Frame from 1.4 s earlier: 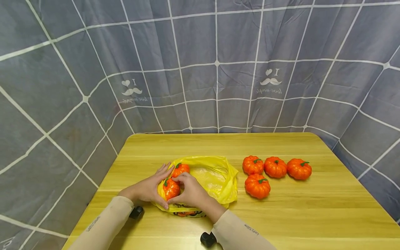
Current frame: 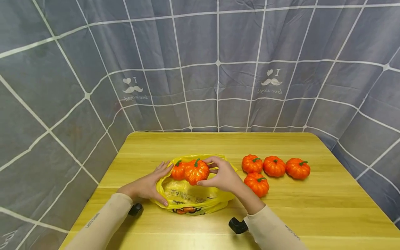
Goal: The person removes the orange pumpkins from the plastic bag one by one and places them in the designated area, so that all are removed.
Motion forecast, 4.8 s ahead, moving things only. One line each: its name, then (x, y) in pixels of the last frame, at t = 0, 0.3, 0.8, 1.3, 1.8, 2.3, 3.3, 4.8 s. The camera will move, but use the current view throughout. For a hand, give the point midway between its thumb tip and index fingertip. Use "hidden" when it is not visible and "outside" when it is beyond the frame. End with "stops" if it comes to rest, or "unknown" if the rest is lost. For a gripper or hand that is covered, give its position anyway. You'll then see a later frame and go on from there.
orange pumpkin with green stem: (197, 172) (212, 168) (242, 165) (269, 165) (281, 178) (282, 185) stops
right hand: (197, 174) (214, 169) (244, 167) (273, 167) (283, 179) (285, 186) (288, 180) (233, 158)

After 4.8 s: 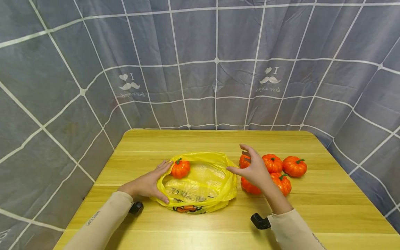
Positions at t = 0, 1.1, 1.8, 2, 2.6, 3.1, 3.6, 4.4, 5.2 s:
orange pumpkin with green stem: (180, 169) (180, 169) (180, 169) (182, 170) (183, 170) (186, 170) (199, 163) (232, 159) (286, 163)
right hand: (232, 156) (192, 166) (181, 168) (179, 170) (180, 168) (183, 169) (197, 163) (229, 160) (285, 163)

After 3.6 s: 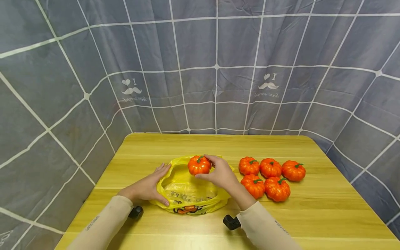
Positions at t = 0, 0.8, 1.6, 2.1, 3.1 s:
orange pumpkin with green stem: (199, 165) (231, 162) (284, 166) (304, 179) (302, 191)
right hand: (197, 166) (229, 163) (284, 167) (304, 179) (302, 192)

